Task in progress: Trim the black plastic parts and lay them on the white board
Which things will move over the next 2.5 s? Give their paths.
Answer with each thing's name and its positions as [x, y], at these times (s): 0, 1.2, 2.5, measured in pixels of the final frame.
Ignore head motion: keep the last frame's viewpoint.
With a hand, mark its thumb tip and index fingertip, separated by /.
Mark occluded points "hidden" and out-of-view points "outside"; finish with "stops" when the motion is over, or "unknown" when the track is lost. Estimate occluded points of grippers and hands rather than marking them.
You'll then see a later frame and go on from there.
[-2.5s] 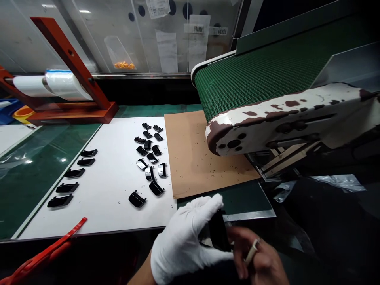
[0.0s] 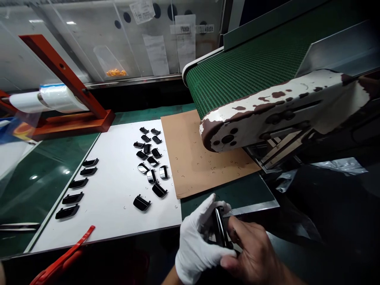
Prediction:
trimming knife with cream handle: hidden [233, 226] [229, 237]
glossy black plastic part: [220, 227] [225, 240] [218, 229]
left hand: [239, 263]/[215, 196] [243, 279]/[225, 200] [234, 258]/[215, 199]
right hand: [225, 266]/[229, 246] outside/[223, 222] [221, 266]/[222, 237]

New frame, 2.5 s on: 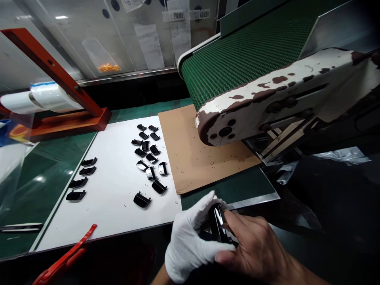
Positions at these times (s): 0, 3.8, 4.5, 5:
glossy black plastic part: [217, 224] hidden hidden [163, 206]
glossy black plastic part: hidden outside [325, 122] [217, 229]
glossy black plastic part: hidden outside [372, 120] [231, 233]
left hand: [234, 252]/[214, 195] outside unknown

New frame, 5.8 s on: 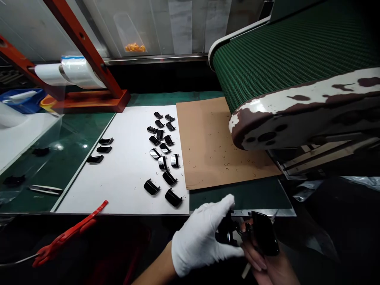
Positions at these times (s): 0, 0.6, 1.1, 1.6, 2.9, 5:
trimming knife with cream handle: [248, 265] [276, 231] [268, 252] [263, 228] [303, 253] [337, 254]
glossy black plastic part: [226, 229] [229, 230] [234, 240] [246, 251] [212, 180] [209, 169]
glossy black plastic part: [265, 233] [265, 234] [274, 241] [278, 249] [282, 231] [241, 222]
black plastic sprue: [243, 230] [244, 231] [252, 241] [261, 248] [266, 244] [263, 223]
left hand: [244, 258]/[235, 194] [238, 255]/[237, 200] [253, 267]/[243, 212] outside/[242, 213] [215, 189]/[218, 170] [238, 235]/[252, 203]
right hand: [254, 240]/[247, 228] [251, 248]/[245, 226] [266, 240]/[256, 234] [254, 242]/[248, 243] [276, 244]/[271, 244] [301, 235]/[289, 221]

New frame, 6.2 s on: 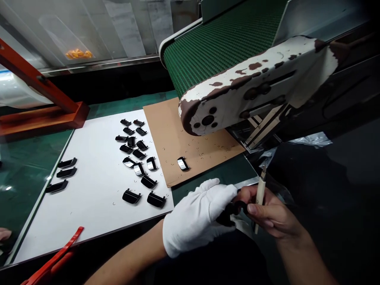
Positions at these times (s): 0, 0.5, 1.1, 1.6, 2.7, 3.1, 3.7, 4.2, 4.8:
trimming knife with cream handle: [260, 194] [245, 194] [249, 201] [319, 192] [230, 199] [230, 198] [227, 202] [225, 204] [226, 210]
glossy black plastic part: [226, 215] [241, 242] [214, 206] [215, 200] [219, 212] [222, 215] [220, 214] [219, 212] [217, 211]
black plastic sprue: [239, 207] [232, 204] [224, 200] hidden hidden hidden hidden hidden hidden
left hand: [231, 225]/[236, 189] [262, 270]/[266, 226] [216, 211]/[225, 192] [218, 211]/[221, 178] [240, 238]/[221, 182] [241, 243]/[224, 184] [237, 237]/[219, 184] [239, 235]/[216, 185] [238, 232]/[216, 185]
right hand: [247, 207]/[245, 208] [235, 209]/[233, 220] [226, 198]/[226, 201] [291, 182]/[294, 182] [222, 249]/[229, 211] [224, 253]/[224, 210] [221, 243]/[225, 205] [221, 238]/[223, 204] [222, 236]/[225, 208]

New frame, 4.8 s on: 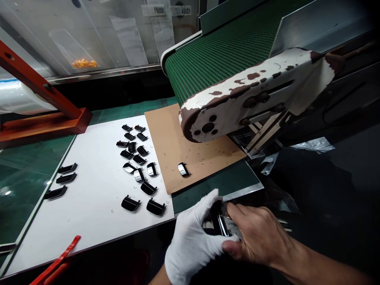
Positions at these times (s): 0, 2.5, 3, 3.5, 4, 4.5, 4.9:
trimming knife with cream handle: [229, 219] hidden hidden [245, 196] [246, 220] [248, 224] [232, 202]
glossy black plastic part: [183, 169] [183, 169] [183, 169] [185, 177] [208, 200] [208, 203] [209, 208]
glossy black plastic part: [219, 220] [113, 187] [120, 185] stops
left hand: [241, 244]/[217, 192] [124, 187]/[110, 178] [168, 178]/[158, 156] [191, 186]/[184, 159] [222, 219]/[203, 173] [225, 227]/[206, 175] [228, 233]/[207, 175]

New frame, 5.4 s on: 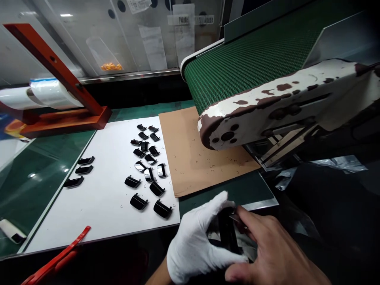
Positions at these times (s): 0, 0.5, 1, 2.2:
trimming knife with cream handle: [237, 219] [231, 220] hidden [228, 227]
glossy black plastic part: [228, 231] [224, 233] [223, 227] [219, 222]
left hand: [253, 271]/[229, 192] [243, 266]/[224, 194] [239, 251]/[222, 197] [244, 247]/[220, 192]
right hand: [222, 276]/[225, 225] [224, 276]/[222, 218] [225, 263]/[223, 215] [224, 253]/[227, 236]

